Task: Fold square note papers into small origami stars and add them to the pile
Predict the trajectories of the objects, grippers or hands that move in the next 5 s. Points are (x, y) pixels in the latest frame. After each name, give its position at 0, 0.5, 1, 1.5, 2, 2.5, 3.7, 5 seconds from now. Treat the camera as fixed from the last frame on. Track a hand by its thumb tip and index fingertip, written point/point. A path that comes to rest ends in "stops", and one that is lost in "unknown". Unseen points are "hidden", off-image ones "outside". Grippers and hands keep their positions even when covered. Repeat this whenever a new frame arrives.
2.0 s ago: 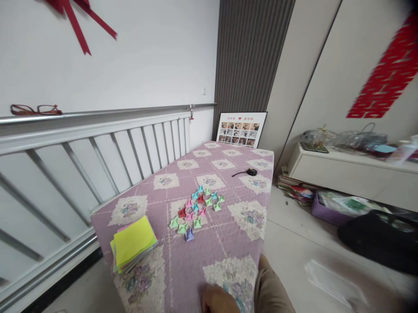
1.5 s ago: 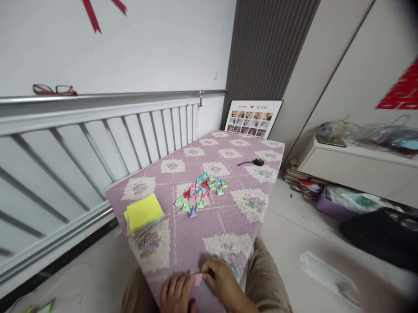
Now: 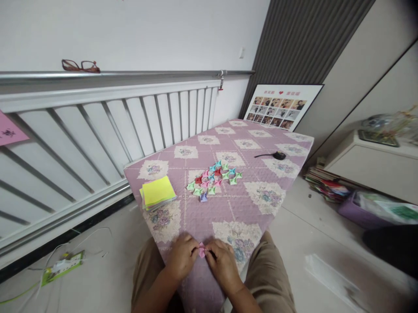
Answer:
left hand: (197, 247)/(200, 252) (197, 247)/(199, 254) (195, 246)/(199, 250) (192, 248)/(196, 253) (187, 247)/(190, 249) (186, 253)/(192, 252) (191, 253)/(194, 255) (190, 253)/(194, 255)
right hand: (207, 250)/(205, 253) (207, 248)/(206, 254) (209, 248)/(208, 253) (209, 249)/(208, 253) (210, 247)/(209, 252) (210, 248)/(209, 254) (206, 252)/(204, 246) (231, 237)/(228, 232)

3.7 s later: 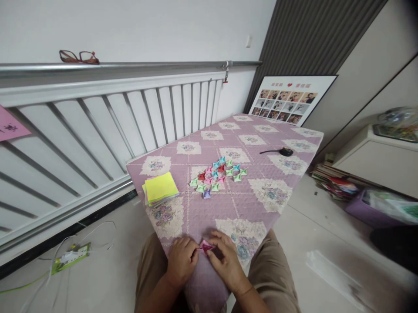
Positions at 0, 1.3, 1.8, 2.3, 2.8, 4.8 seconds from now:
pink origami star: (205, 246) (206, 247) (212, 241) (241, 191) (236, 185) (235, 186)
left hand: (194, 249)/(198, 252) (194, 250)/(197, 252) (199, 243)/(202, 245) (233, 195)/(233, 198) (230, 188)/(228, 191) unknown
right hand: (210, 250)/(208, 244) (235, 235)/(232, 230) (242, 215)/(243, 207) (243, 215)/(244, 207) (244, 215)/(244, 207) (247, 217)/(247, 209)

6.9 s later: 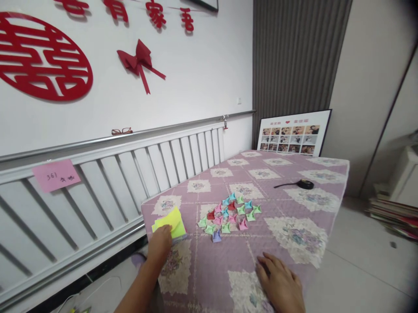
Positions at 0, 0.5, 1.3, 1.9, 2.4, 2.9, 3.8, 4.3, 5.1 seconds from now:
yellow square note paper: (168, 221) (207, 281) (221, 292) (220, 290) (221, 289) (221, 291) (224, 292) (223, 286) (225, 288)
left hand: (169, 235)/(172, 230) (207, 307)/(214, 300) outside/(202, 298) (197, 300)/(193, 277) outside/(227, 297) outside/(228, 300) outside/(230, 302) outside/(228, 296) outside/(213, 304)
right hand: (261, 265)/(258, 259) (247, 287)/(241, 272) (237, 303)/(234, 297) (239, 290)/(242, 299) (238, 287)/(241, 296) (237, 274)/(238, 282) (241, 277)/(238, 274) (222, 301)/(211, 277) outside/(206, 286)

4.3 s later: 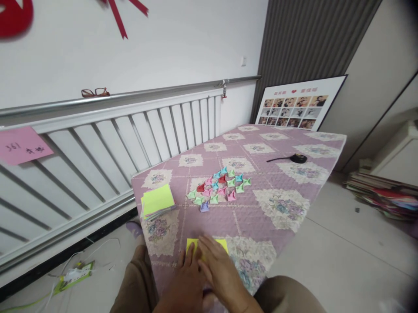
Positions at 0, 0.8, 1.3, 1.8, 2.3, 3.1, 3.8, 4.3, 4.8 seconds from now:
yellow square note paper: (208, 249) (210, 250) (205, 251) (206, 253) (206, 255) (199, 274) (198, 267) stops
left hand: (211, 297)/(212, 255) (193, 299)/(198, 262) (184, 293)/(190, 263) (191, 263)/(194, 260) (192, 265)/(192, 265) (189, 304)/(195, 283) (183, 284)/(190, 285) (189, 270)/(188, 278) (190, 270)/(186, 278)
right hand: (206, 261)/(197, 242) (193, 281)/(192, 248) (201, 285)/(200, 251) (214, 277)/(218, 251) (217, 274)/(218, 254) (210, 282)/(206, 286) (212, 282)/(208, 282) (210, 270)/(211, 278) (210, 269)/(212, 277)

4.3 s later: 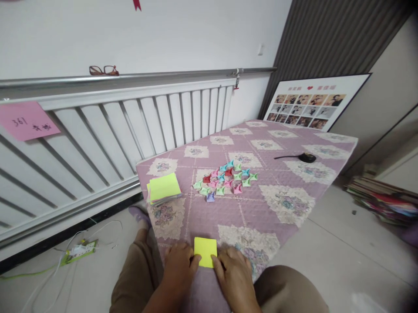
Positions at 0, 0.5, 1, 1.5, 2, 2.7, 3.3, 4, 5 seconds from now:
left hand: (195, 254)/(194, 261) (197, 254)/(193, 261) (197, 255)/(193, 260) (204, 259)/(209, 257) (206, 274)/(215, 266) (202, 271)/(210, 262) (199, 282)/(200, 259) (199, 287)/(204, 265) (193, 281)/(204, 260)
right hand: (217, 256)/(217, 263) (216, 255)/(218, 262) (216, 254)/(219, 262) (217, 254)/(216, 256) (215, 240)/(217, 243) (199, 232)/(207, 216) (201, 229)/(206, 216) (215, 248)/(210, 237) (214, 253)/(214, 249)

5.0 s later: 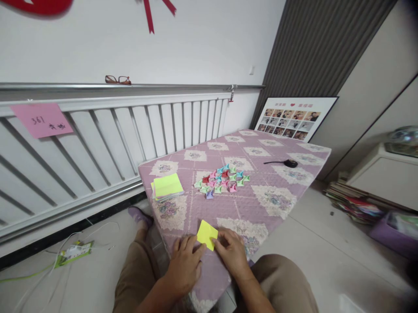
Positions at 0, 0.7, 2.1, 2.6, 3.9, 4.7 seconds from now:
yellow square note paper: (207, 234) (202, 238) (199, 232) stops
left hand: (197, 263)/(206, 246) (189, 250)/(197, 252) (182, 243)/(180, 250) (182, 244)/(180, 249) (186, 252)/(194, 246) (173, 256)/(185, 254)
right hand: (215, 238)/(215, 236) (209, 251)/(205, 245) (199, 238)/(203, 243) (200, 237)/(204, 243) (197, 255)/(192, 246) (203, 252)/(199, 243)

